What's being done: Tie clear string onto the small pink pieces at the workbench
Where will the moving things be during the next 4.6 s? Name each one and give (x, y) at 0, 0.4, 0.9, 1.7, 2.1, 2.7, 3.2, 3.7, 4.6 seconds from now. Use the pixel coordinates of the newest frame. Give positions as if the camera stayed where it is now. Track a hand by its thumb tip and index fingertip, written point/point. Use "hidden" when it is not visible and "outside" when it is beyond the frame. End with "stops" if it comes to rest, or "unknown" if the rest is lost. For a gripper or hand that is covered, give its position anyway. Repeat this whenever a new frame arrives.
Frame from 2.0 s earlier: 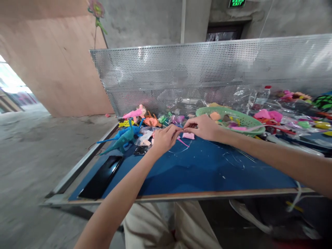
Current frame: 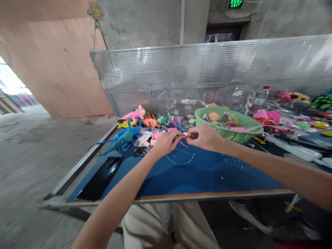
thin clear string loop: (181, 155) (172, 148) (180, 148) (167, 127) (167, 126) (169, 121) (172, 116) (171, 116) (167, 118)
left hand: (182, 137)/(184, 137) (170, 124)/(174, 129) (182, 136)/(178, 134) (161, 120)/(159, 122) (161, 119)/(158, 122) (156, 117)/(159, 119) (172, 126)/(174, 126) (175, 129)/(175, 129) (174, 129)/(173, 129)
right hand: (187, 140)/(188, 142) (181, 124)/(181, 127) (180, 126)/(179, 128) (176, 134)/(174, 136) (174, 138)/(170, 136) (177, 131)/(176, 132) (177, 131)/(176, 130) (175, 131)/(174, 131) (174, 133)/(174, 132)

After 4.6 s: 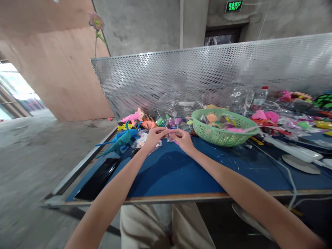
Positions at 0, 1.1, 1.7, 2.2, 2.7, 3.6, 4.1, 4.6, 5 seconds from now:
thin clear string loop: (162, 120) (162, 119) (161, 119) (168, 121) (171, 132) (169, 142) (171, 141) (172, 136) (171, 125)
left hand: (169, 131)/(169, 131) (170, 132)/(169, 131) (171, 131)/(170, 131) (159, 123)/(161, 121) (160, 124)/(163, 128) (161, 125)/(167, 130) (160, 126)/(168, 128) (167, 133)/(168, 131) (162, 129)/(157, 120)
right hand: (169, 134)/(170, 133) (170, 136)/(169, 131) (171, 133)/(170, 133) (177, 130)/(176, 132) (176, 132)/(175, 134) (180, 135)/(181, 137) (181, 134)/(181, 135) (180, 132)/(181, 134) (182, 129)/(180, 131)

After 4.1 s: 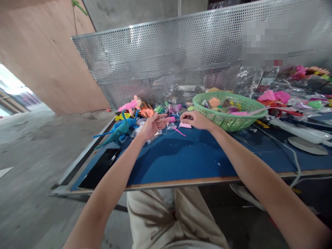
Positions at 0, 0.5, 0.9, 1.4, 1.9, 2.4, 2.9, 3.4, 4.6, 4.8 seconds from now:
thin clear string loop: (170, 129) (171, 123) (169, 112) (167, 107) (169, 111) (170, 111) (169, 112) (169, 111) (168, 115) (169, 118)
left hand: (158, 113)/(166, 115) (166, 121)/(167, 118) (161, 116)/(154, 107) (171, 122)/(172, 114) (168, 122)/(172, 119) (169, 121)/(173, 118) (168, 121)/(173, 117) (164, 120)/(170, 115) (165, 116)/(168, 114) (165, 114)/(167, 113)
right hand: (181, 121)/(181, 122) (180, 119)/(181, 121) (181, 115)/(180, 117) (174, 116)/(175, 118) (171, 118)/(172, 122) (171, 118)/(171, 119) (171, 118)/(171, 118) (171, 118)/(170, 117) (168, 120)/(172, 120) (169, 118)/(174, 112)

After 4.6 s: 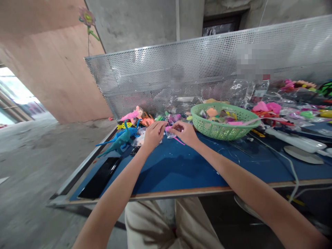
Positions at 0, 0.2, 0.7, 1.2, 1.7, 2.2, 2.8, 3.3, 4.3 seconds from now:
thin clear string loop: (168, 125) (169, 128) (170, 135) (170, 136) (170, 137) (171, 140) (172, 141) stops
right hand: (168, 129)/(172, 130) (168, 128)/(174, 122) (168, 128)/(173, 129) (168, 128)/(172, 132) (168, 127)/(171, 132) (168, 127)/(170, 132) (173, 123)/(173, 132) (173, 127)/(172, 130) (169, 135)/(167, 138)

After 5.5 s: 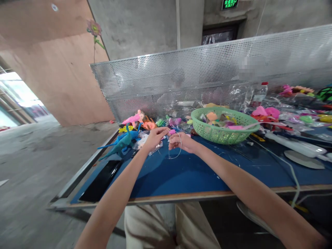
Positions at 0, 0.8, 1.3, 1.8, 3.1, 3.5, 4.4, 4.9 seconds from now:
thin clear string loop: (172, 147) (171, 147) (170, 147) (169, 149) (170, 144) (173, 142) (174, 140) (174, 136)
right hand: (169, 142)/(170, 142) (169, 139)/(171, 140) (173, 137)/(173, 137) (176, 133)/(175, 135) (174, 128)/(173, 132) stops

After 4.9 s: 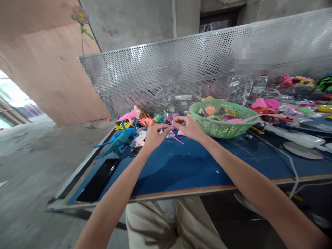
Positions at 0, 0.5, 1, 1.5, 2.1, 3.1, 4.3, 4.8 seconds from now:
thin clear string loop: (172, 132) (171, 130) (171, 131) (170, 134) (172, 139) (169, 140) (170, 139) (168, 138)
left hand: (172, 127)/(173, 128) (171, 127)/(172, 127) (172, 127)/(173, 127) (171, 127)/(172, 128) (168, 126)/(170, 125) (168, 128)/(169, 124) (170, 129)/(170, 125) (165, 120)/(168, 128)

